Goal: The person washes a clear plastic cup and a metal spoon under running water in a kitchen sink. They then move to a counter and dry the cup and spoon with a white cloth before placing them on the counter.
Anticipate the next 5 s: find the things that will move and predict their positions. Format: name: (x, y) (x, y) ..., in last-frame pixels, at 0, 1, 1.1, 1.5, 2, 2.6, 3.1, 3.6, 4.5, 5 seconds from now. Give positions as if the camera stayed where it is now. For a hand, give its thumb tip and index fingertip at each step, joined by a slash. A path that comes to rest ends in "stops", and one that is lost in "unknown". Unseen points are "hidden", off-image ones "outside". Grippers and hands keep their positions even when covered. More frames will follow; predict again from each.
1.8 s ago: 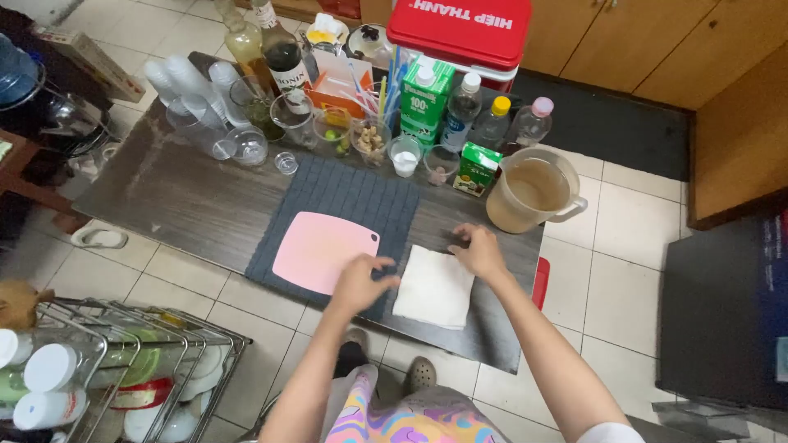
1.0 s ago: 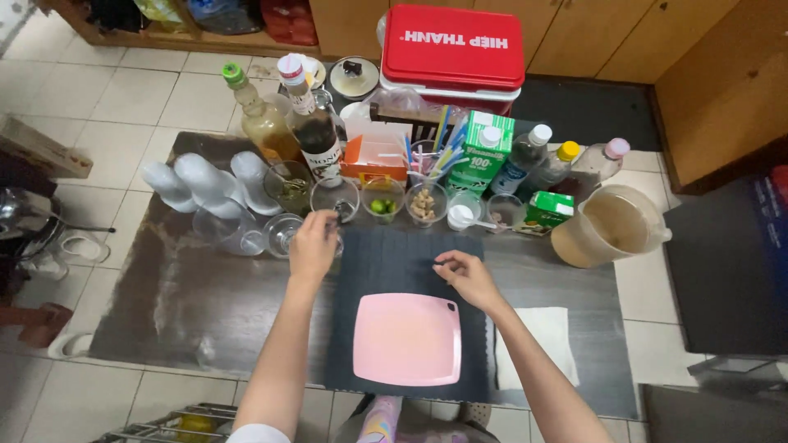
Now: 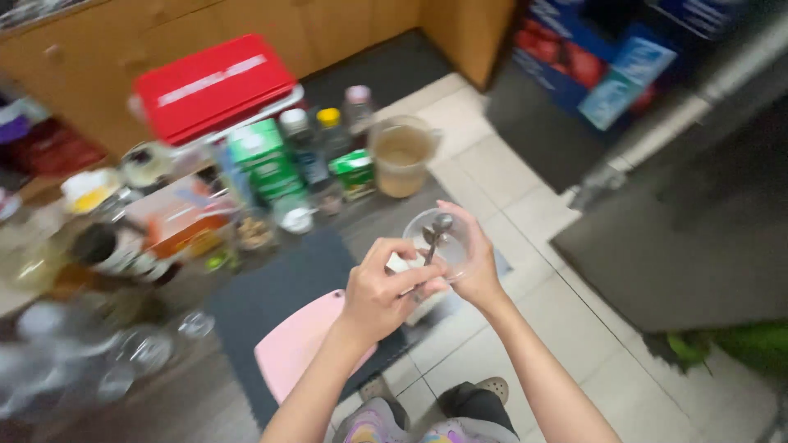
clear plastic cup: (437, 244) outside outside outside outside outside outside outside outside outside
long metal spoon: (432, 246) outside outside outside outside outside outside outside outside outside
left hand: (436, 277)/(440, 269) outside outside outside outside outside outside outside outside outside
right hand: (415, 256)/(441, 208) outside outside outside outside outside outside outside outside outside

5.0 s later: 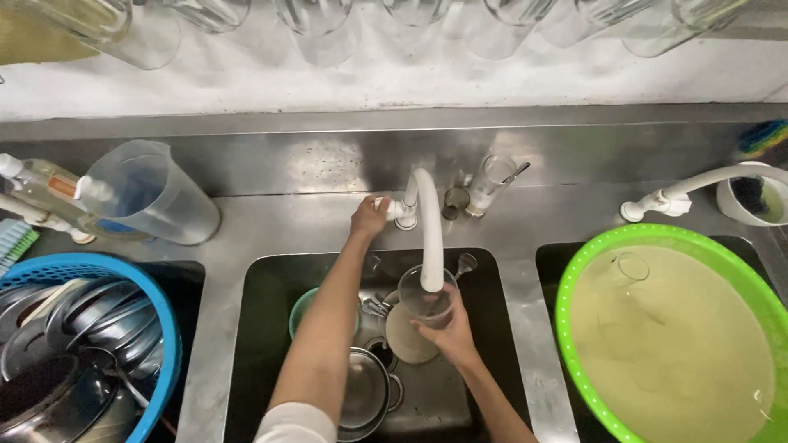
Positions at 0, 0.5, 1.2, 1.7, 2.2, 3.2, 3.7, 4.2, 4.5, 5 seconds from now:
clear plastic cup: (427, 295) (435, 305) (418, 313) (420, 306) (415, 288) (399, 303) (420, 301) (415, 291) (417, 301) (409, 302)
long metal spoon: (459, 272) (465, 274) (459, 286) (458, 279) (458, 272) (441, 259) hidden hidden hidden hidden
left hand: (388, 197)/(380, 199) (409, 310)/(409, 309) (456, 367)/(451, 322) (434, 356)/(441, 321) (417, 305)/(425, 303) (363, 303)/(387, 308) (428, 329)/(432, 326) (435, 310)/(431, 307) (437, 326)/(433, 327) (428, 326)/(422, 326)
right hand: (414, 321)/(432, 284) (428, 319)/(443, 276) (438, 279)/(434, 282) (433, 270)/(433, 275) (442, 266)/(426, 275) (439, 266)/(425, 263) (427, 275)/(419, 279) (429, 269)/(429, 278) (427, 265)/(427, 273) (416, 272)/(421, 284)

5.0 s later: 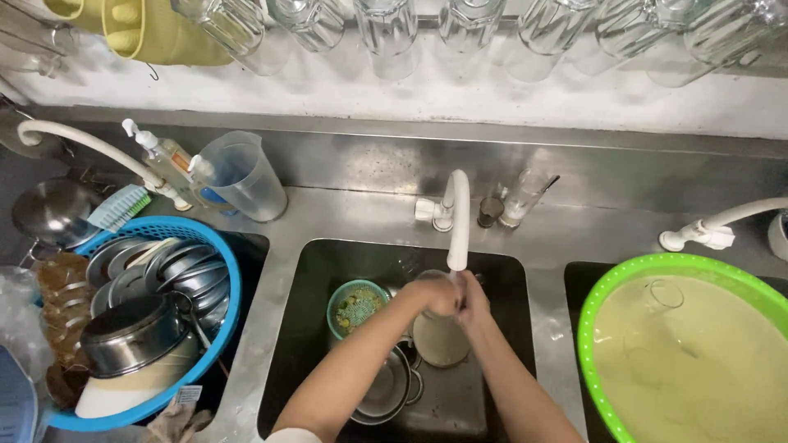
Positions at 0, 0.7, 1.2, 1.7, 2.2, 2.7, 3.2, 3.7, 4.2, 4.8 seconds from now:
clear plastic cup: (441, 290) (453, 296) (455, 299) (453, 302) (461, 288) (461, 288) (457, 296) (456, 296) (458, 299) (468, 296)
long metal spoon: hidden (488, 268) (486, 264) (486, 272) (495, 260) (490, 245) (485, 254) (482, 253) (486, 252) (494, 260)
left hand: (456, 310)/(450, 311) (472, 296)/(470, 299) (482, 294)/(494, 280) (468, 318)/(488, 298) (460, 307)/(465, 297) (491, 266)/(490, 261) (474, 278)/(478, 277) (472, 287)/(476, 268) (476, 283)/(482, 266) (496, 313)/(501, 281)
right hand: (451, 266)/(454, 279) (468, 258)/(464, 272) (469, 258)/(461, 260) (464, 257)/(463, 268) (481, 257)/(472, 259) (484, 248)/(469, 252) (470, 256)/(466, 266) (464, 255)/(461, 264) (478, 252)/(464, 259) (482, 255)/(474, 262)

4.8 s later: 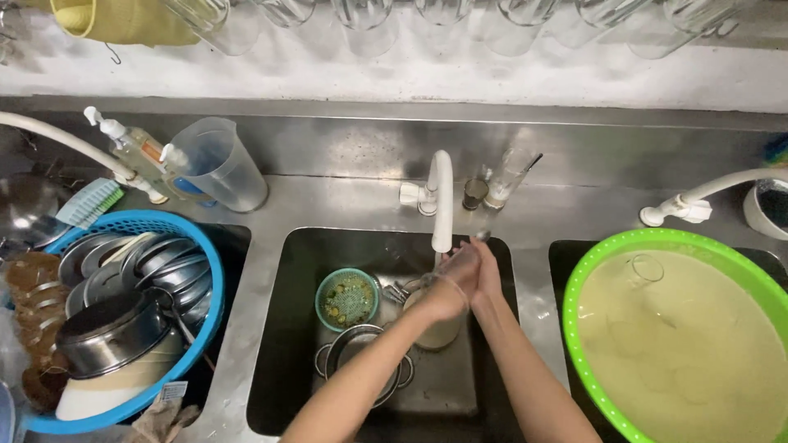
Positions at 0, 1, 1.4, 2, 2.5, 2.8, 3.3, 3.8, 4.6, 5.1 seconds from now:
clear plastic cup: (454, 278) (435, 272) (435, 268) (440, 274) (438, 273) (436, 269) (438, 272) (438, 279) (444, 273) (418, 295)
long metal spoon: (479, 241) (474, 248) (480, 265) (489, 291) (489, 276) (491, 276) (493, 275) (486, 259) (501, 275) (489, 282)
left hand: (482, 293)/(487, 261) (432, 261)/(414, 230) (469, 273)/(415, 230) (421, 232)/(420, 238) (429, 234)/(417, 239) (450, 250)/(401, 226) (460, 260)/(406, 253) (435, 234)/(429, 253) (440, 237)/(432, 240) (416, 235)/(409, 239)
right hand: (467, 237)/(460, 244) (460, 276)/(460, 252) (459, 270)/(460, 267) (461, 283)/(479, 271) (465, 274)/(479, 261) (451, 268)/(462, 263) (452, 289)/(486, 263) (434, 300)/(464, 261) (459, 276)/(493, 255) (471, 278)/(458, 267)

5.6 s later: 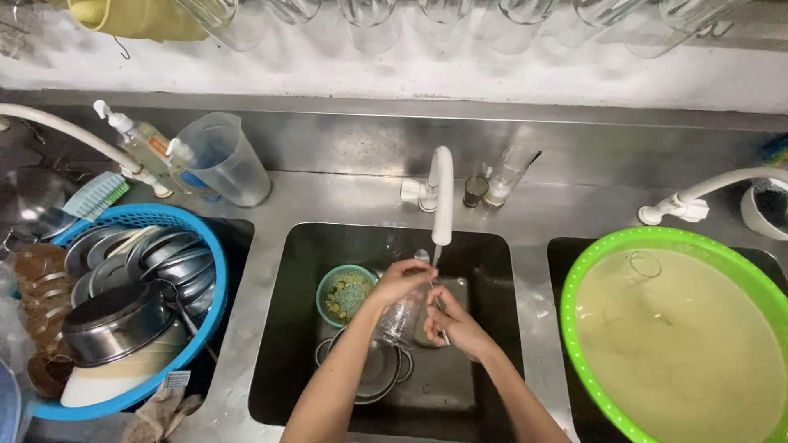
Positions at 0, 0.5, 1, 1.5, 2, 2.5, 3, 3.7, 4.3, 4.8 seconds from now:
clear plastic cup: (403, 313) (408, 322) (399, 320) (406, 318) (399, 308) (398, 293) (389, 290) (412, 284) (429, 280) (441, 266)
long metal spoon: (437, 308) (445, 307) (435, 309) (446, 311) (457, 300) (448, 294) (441, 283) (437, 283) (434, 300) (433, 312)
left hand: (435, 273)/(432, 266) (447, 294)/(451, 287) (433, 292)/(439, 281) (447, 296)/(453, 283) (426, 249)/(422, 250) (429, 243)/(432, 237) (421, 240)/(426, 237) (432, 250)/(436, 244) (437, 231)/(440, 220) (416, 191)/(406, 178)
right hand: (431, 308)/(426, 302) (440, 261)/(446, 258) (416, 256)/(415, 257) (437, 245)/(429, 256) (444, 241)/(437, 252) (432, 254)/(427, 259) (429, 258)/(430, 253) (423, 265)/(428, 249) (429, 261)/(450, 246) (452, 268)/(442, 276)

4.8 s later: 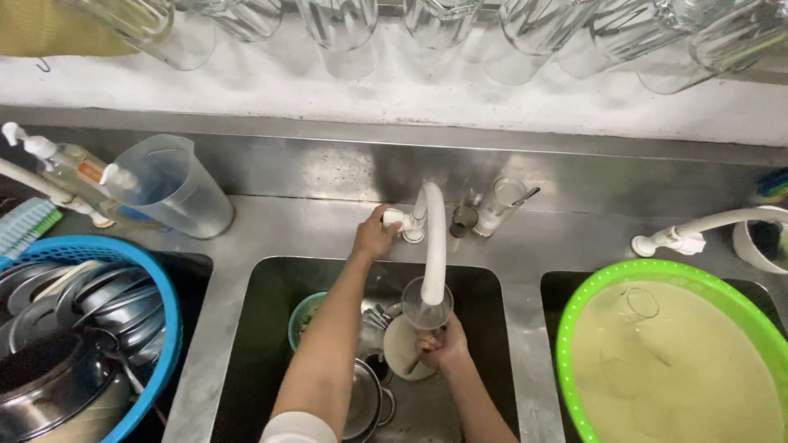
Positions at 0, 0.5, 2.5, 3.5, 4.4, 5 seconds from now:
clear plastic cup: (427, 305) (413, 328) (306, 392) outside hidden hidden
long metal spoon: (419, 357) (419, 366) (457, 412) outside hidden hidden
left hand: (399, 223)/(388, 206) (391, 253)/(386, 210) (324, 414)/(300, 375) outside unknown
right hand: (439, 307)/(428, 316) (430, 305)/(435, 309) (465, 395)/(456, 400) outside unknown

